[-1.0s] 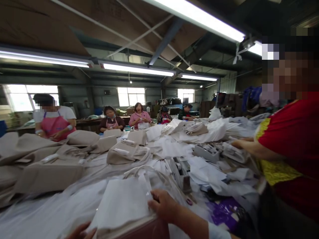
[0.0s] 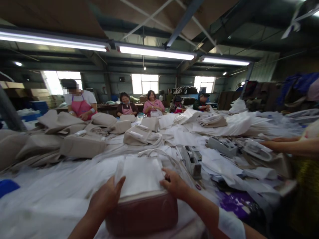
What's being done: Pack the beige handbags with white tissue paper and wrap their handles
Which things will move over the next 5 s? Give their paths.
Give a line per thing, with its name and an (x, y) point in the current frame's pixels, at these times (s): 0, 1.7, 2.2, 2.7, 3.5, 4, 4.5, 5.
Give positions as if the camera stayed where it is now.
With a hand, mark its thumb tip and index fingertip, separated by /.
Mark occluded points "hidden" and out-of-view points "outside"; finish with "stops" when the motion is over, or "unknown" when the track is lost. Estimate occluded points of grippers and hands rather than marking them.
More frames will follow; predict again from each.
beige handbag with white wrapping: (142, 194) (146, 186) stops
tissue-wrapped beige strap: hidden hidden (185, 198) (134, 182) (129, 180) (132, 177) (130, 171) (126, 171)

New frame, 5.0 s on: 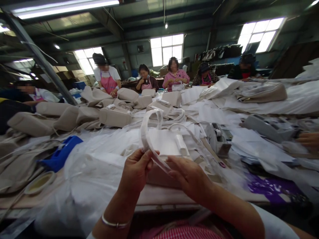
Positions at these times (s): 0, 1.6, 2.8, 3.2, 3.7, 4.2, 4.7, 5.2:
tissue-wrapped beige strap: (148, 138) (156, 141) (158, 143) (155, 144) (155, 149) (156, 147) (151, 129) (151, 125)
left hand: (154, 151)/(154, 151) (155, 163)/(156, 165) (160, 172)/(164, 176) (159, 164)/(161, 169) (158, 171)/(160, 175) (161, 169)/(158, 177) (153, 127)/(150, 133) (152, 133)/(153, 137)
right hand: (172, 173)/(170, 167) (166, 162)/(164, 161) (157, 164)/(164, 169) (160, 172)/(163, 176) (153, 172)/(159, 176) (160, 153)/(168, 163) (153, 140)/(157, 144) (150, 125)/(154, 130)

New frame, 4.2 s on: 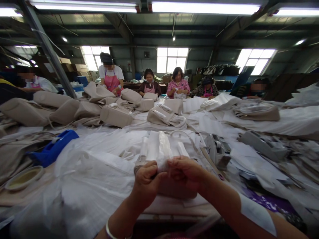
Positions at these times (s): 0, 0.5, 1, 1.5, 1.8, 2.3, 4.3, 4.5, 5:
tissue-wrapped beige strap: (163, 151) (159, 133) (157, 129) (158, 129) (157, 132) (159, 132) (161, 137) (162, 141) (162, 143)
left hand: (168, 175)/(164, 183) (162, 131)/(157, 137) (157, 137)/(157, 141) (159, 126)/(154, 134) (159, 130)/(157, 137) (163, 136)/(157, 142) (157, 137)/(153, 138) (155, 135)/(152, 136) (149, 148)/(147, 152)
right hand: (168, 158)/(174, 169) (160, 144)/(163, 148) (156, 129)/(159, 134) (158, 136)/(162, 141) (161, 132)/(163, 140) (157, 135)/(159, 139) (159, 132)/(161, 137) (158, 136)/(161, 141) (158, 140)/(160, 144)

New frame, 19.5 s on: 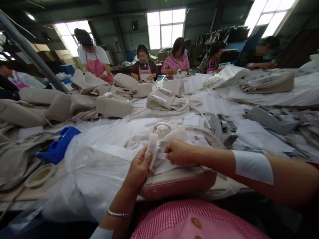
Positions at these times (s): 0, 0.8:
left hand: (154, 153)/(154, 145) (154, 159)/(143, 144)

